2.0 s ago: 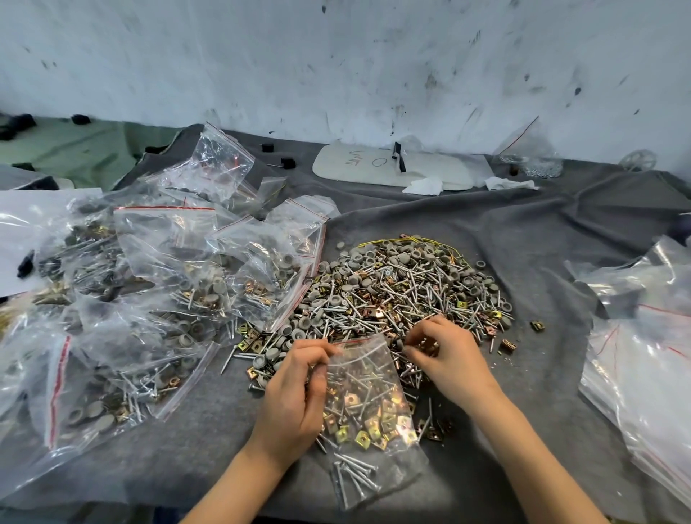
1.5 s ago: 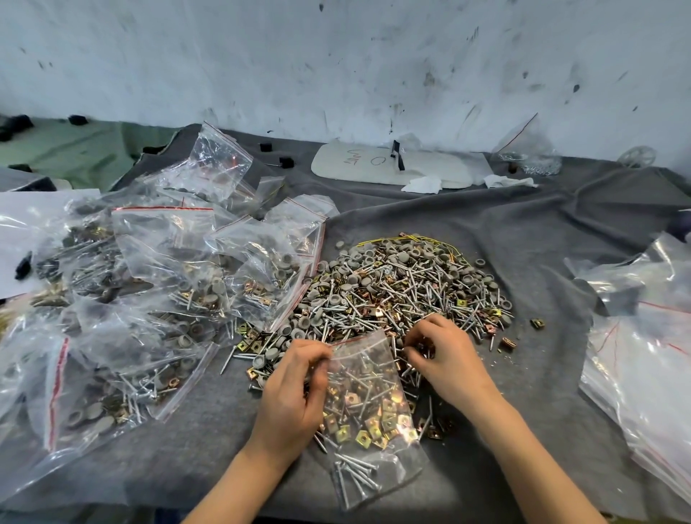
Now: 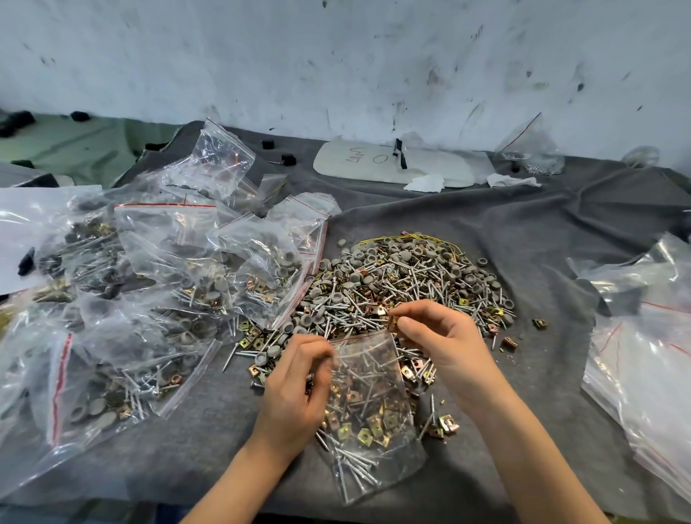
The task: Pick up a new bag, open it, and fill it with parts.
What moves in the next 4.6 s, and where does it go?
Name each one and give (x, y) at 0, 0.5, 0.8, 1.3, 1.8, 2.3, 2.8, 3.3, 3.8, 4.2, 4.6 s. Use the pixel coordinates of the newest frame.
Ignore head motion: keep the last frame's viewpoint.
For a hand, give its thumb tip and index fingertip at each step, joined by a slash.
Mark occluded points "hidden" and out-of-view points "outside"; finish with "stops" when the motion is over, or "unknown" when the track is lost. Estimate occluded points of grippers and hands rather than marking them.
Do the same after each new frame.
clear zip bag with screws: (369, 417) (370, 416) (368, 427) (370, 428) (373, 433) (373, 436) (374, 444) (369, 452) stops
brass clip nut: (393, 322) (396, 320) (347, 345) (350, 360) (356, 368) (359, 369) (354, 371) (366, 370) (373, 366) (376, 361) (378, 352)
left hand: (329, 357)/(336, 351) (335, 365)/(347, 347) (343, 357)/(344, 348) (343, 362)/(344, 347) (346, 369)/(348, 362) (348, 369)/(350, 363) (345, 367)/(349, 366) (360, 363)/(358, 368) (369, 359)/(373, 373) (368, 352)/(371, 373) (368, 330)/(399, 335)
right hand: (396, 324)/(388, 315) (400, 327)/(396, 314) (351, 349)/(354, 339) (351, 368)/(352, 350) (360, 378)/(361, 354) (363, 378)/(363, 353) (361, 373)/(350, 369) (371, 373)/(365, 374) (381, 372)/(373, 373) (380, 362)/(376, 367) (368, 358)/(372, 364)

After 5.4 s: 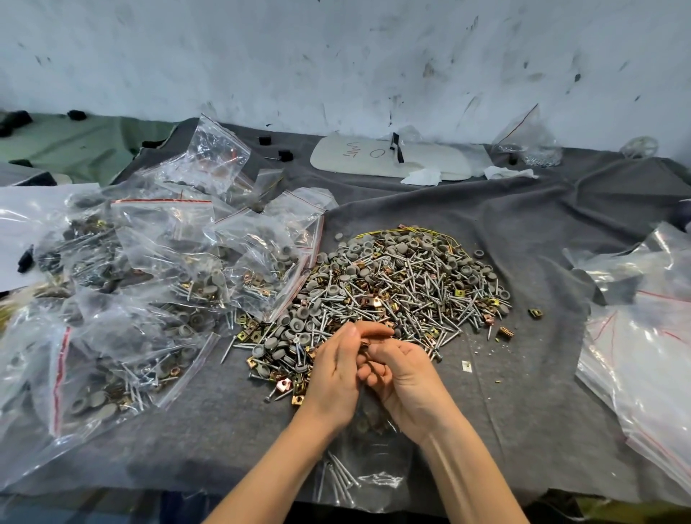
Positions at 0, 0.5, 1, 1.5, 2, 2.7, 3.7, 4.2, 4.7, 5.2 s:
clear zip bag with screws: (366, 445) (363, 447) (359, 445) (359, 447) (375, 442) (387, 441) (385, 446) (378, 437) (378, 434) (378, 440)
brass clip nut: (364, 345) (360, 344) (362, 349) hidden hidden (405, 328) (399, 345) (389, 341) (394, 336) (394, 343)
left hand: (353, 326)/(390, 334) (348, 322)/(383, 336) (355, 311)/(396, 332) (357, 311)/(391, 322) (375, 358)/(385, 364) (409, 334)/(411, 327) (395, 348)/(405, 346) (390, 339)/(397, 360) (396, 344)/(404, 359) (392, 356)/(395, 367)
right hand: (359, 347)/(360, 360) (357, 345)/(355, 346) (360, 348)/(370, 366) (354, 351)/(347, 346) (440, 338)/(432, 335) (409, 336)/(408, 325) (399, 351)/(393, 343) (393, 348)/(389, 329) (399, 345)/(395, 331) (397, 351)/(389, 341)

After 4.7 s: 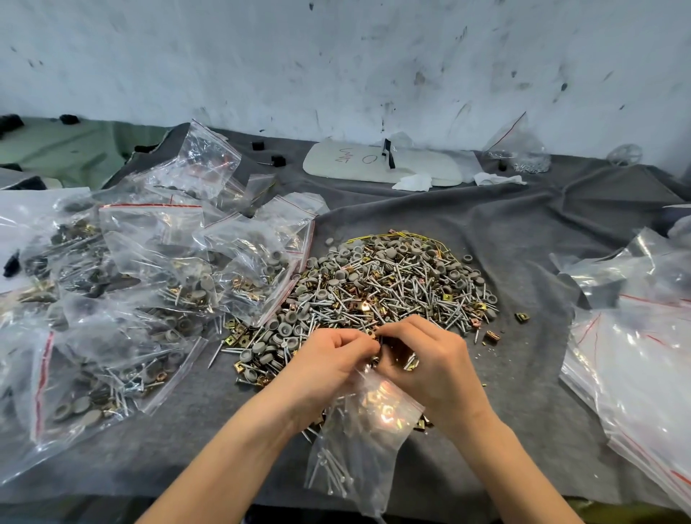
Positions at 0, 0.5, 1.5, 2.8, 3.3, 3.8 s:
clear zip bag with screws: (362, 438) (362, 444) (340, 451) (342, 449) (346, 455) (358, 460)
brass clip nut: (379, 339) (379, 347) (375, 357) (379, 356) (387, 346) (387, 352)
left hand: (382, 348)/(388, 362) (378, 360)/(379, 370) (378, 356)/(382, 376) (387, 363)/(380, 380) (397, 346)/(392, 346) (384, 336)/(380, 363)
right hand: (384, 349)/(380, 334) (382, 355)/(374, 345) (382, 364)/(382, 352) (386, 369)/(382, 351) (383, 352)/(386, 359) (380, 364)/(392, 374)

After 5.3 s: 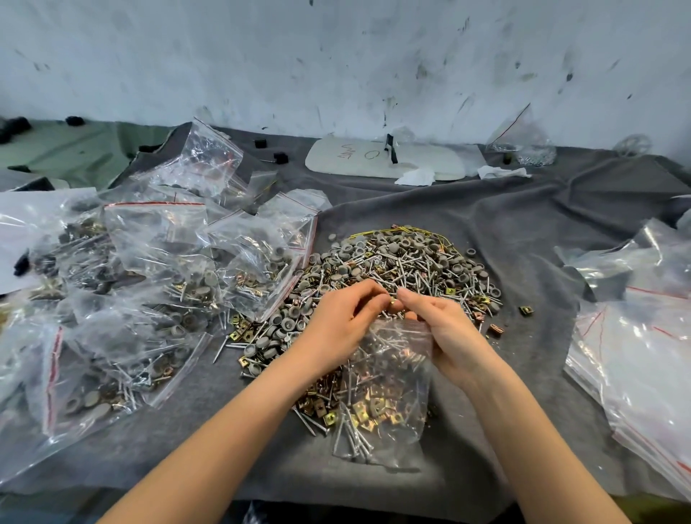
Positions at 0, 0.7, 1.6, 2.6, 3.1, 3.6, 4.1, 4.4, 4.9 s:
clear zip bag with screws: (384, 389) (383, 386) (400, 375) (360, 340) (350, 336) (362, 342) (353, 325) (350, 321) (368, 331)
left hand: (386, 297)/(393, 304) (375, 291)/(383, 289) (407, 328)/(407, 327) (344, 305)/(334, 321) (341, 302)/(342, 305) (351, 310)/(354, 307) (337, 292)/(339, 292) (333, 291)/(336, 290) (351, 303)/(352, 300)
right hand: (394, 292)/(385, 309) (376, 301)/(376, 307) (406, 250)/(398, 270) (387, 370)/(390, 367) (379, 383)/(386, 373) (408, 271)/(412, 260) (397, 338)/(397, 338) (378, 376)/(381, 366) (408, 273)/(414, 261)

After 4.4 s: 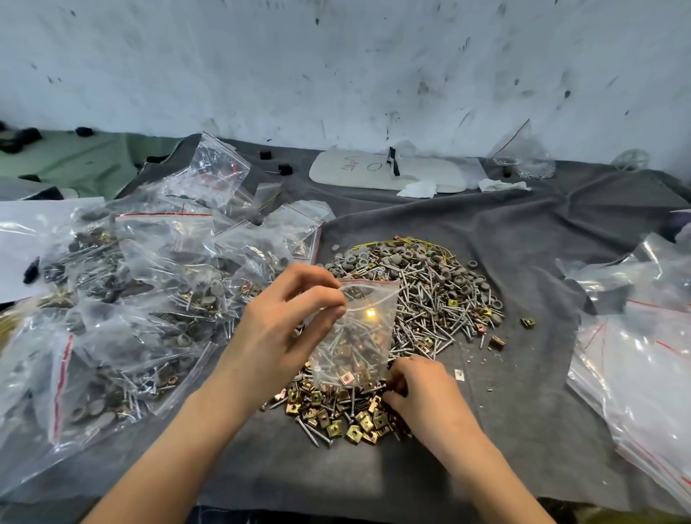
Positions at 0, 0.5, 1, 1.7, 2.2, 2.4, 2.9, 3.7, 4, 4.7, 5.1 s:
clear zip bag with screws: (355, 333) (373, 343) (389, 358) (395, 368) (383, 378) (393, 378) (394, 394) (390, 394) (390, 378) (387, 371) (383, 368)
brass clip nut: hidden (413, 283) (391, 299) (389, 312) (391, 313) (390, 311) (391, 319) (421, 325) (408, 336) hidden hidden
copper-colored clip nut: hidden hidden hidden hidden (383, 312) (385, 311) (385, 319) (386, 328) (394, 328) (393, 329) hidden
left hand: (339, 303)/(342, 301) (357, 315)/(358, 312) (385, 312)/(375, 299) (381, 307)/(388, 320) (390, 324)/(396, 292) (390, 319)/(391, 299) (385, 336)/(388, 322) (380, 334)/(387, 322) (389, 331)/(406, 308) (388, 330)/(397, 315) (387, 337)/(388, 316)
right hand: (381, 388)/(384, 377) (413, 286)/(419, 274) (391, 301)/(409, 279) (389, 326)/(386, 295) (391, 327)/(393, 308) (383, 329)/(390, 309) (390, 328)/(394, 324) (428, 331)/(420, 328) (407, 337)/(411, 357) (402, 350)/(412, 358) (410, 351)/(403, 343)

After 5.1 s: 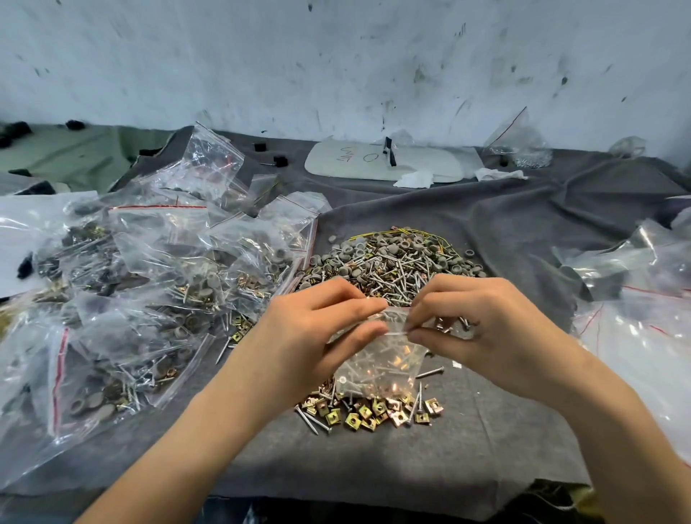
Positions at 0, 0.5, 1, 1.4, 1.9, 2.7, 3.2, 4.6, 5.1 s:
clear zip bag with screws: (380, 354) (348, 316) (374, 345) (360, 321) (285, 286) (259, 280) (258, 282) (263, 280) (245, 267)
gray plastic cap: hidden hidden hidden hidden hidden hidden (308, 214) (261, 231) hidden
left hand: (384, 324)/(385, 303) (327, 282)/(328, 279) (352, 313)/(355, 313) (337, 285)/(340, 282) (259, 248)/(264, 241) (237, 253)/(242, 250) (248, 265)/(255, 261) (256, 255)/(262, 252) (226, 250)/(232, 248)
right hand: (406, 337)/(400, 330) (389, 386)/(395, 375) (428, 283)/(436, 270) (438, 253)/(431, 252) (383, 269)/(378, 261) (354, 265)/(350, 262) (313, 221)/(312, 212) (266, 233)/(261, 224) (306, 290)/(310, 291)

